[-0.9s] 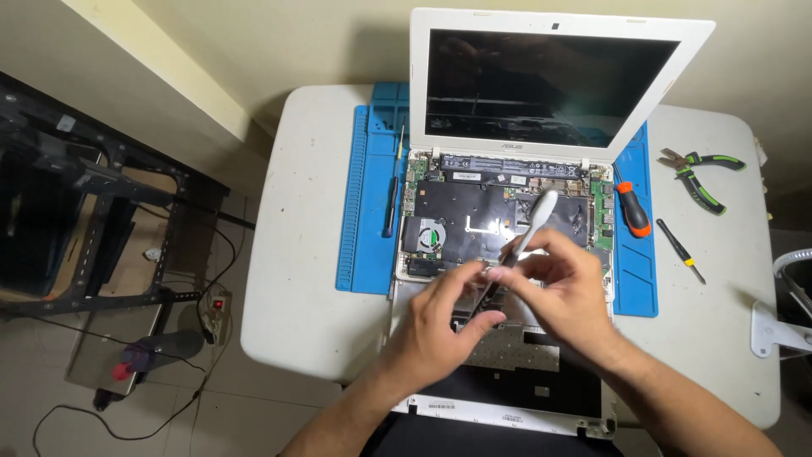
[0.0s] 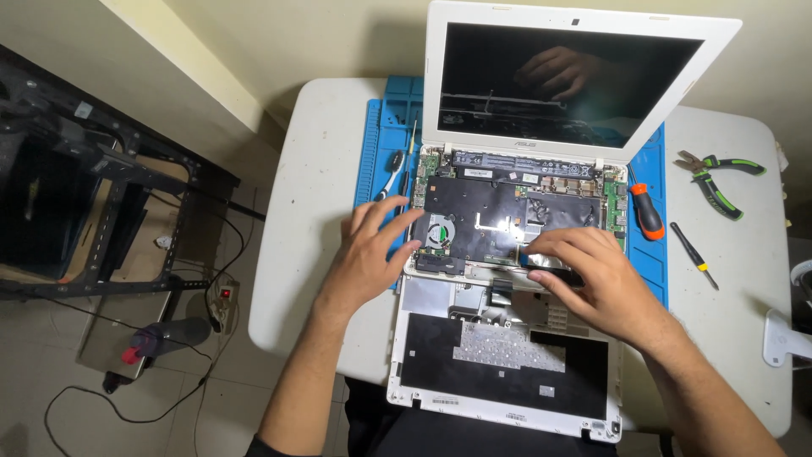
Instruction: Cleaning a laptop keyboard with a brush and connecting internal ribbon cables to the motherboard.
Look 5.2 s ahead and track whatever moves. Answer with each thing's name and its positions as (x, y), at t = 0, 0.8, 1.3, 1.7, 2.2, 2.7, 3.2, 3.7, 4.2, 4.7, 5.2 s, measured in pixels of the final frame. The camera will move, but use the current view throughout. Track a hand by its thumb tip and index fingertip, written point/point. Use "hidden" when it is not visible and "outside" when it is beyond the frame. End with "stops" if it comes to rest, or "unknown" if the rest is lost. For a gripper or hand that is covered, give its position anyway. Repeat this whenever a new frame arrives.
left hand: (416, 243)/(421, 214) (428, 245)/(429, 216) (427, 246)/(429, 207) (390, 333)/(425, 308) (406, 337)/(428, 321) (499, 295)/(502, 268) (499, 292)/(505, 274) (501, 285)/(504, 276) (471, 278)/(478, 269) (483, 258)/(494, 254) (497, 262)/(506, 251)
right hand: (532, 275)/(527, 254) (558, 290)/(549, 269) (595, 293)/(589, 267) (629, 378)/(610, 326) (641, 376)/(612, 343) (535, 281)/(533, 269) (518, 261)/(515, 259) (516, 262)/(514, 260) (533, 254)/(528, 246) stops

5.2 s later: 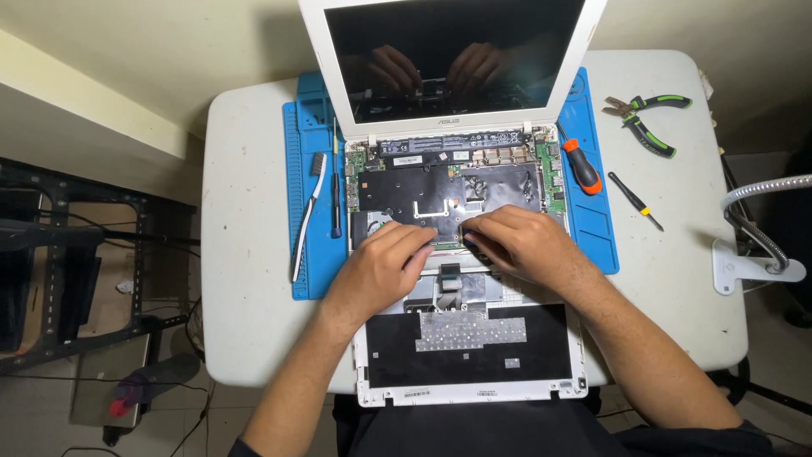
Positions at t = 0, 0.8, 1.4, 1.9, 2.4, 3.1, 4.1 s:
keyboard ribbon cable: (449, 278) (451, 262) stops
left hand: (432, 253)/(439, 239) (446, 257)/(430, 246) (450, 270)/(459, 271) (445, 267)/(452, 268) (445, 265)/(453, 267) (444, 261)/(453, 266) (442, 258)/(451, 263)
right hand: (474, 237)/(466, 229) (457, 253)/(452, 238) (458, 249)/(458, 228) (474, 230)/(473, 221) (472, 231)/(471, 222) (471, 231)/(470, 222) (467, 250)/(466, 236)

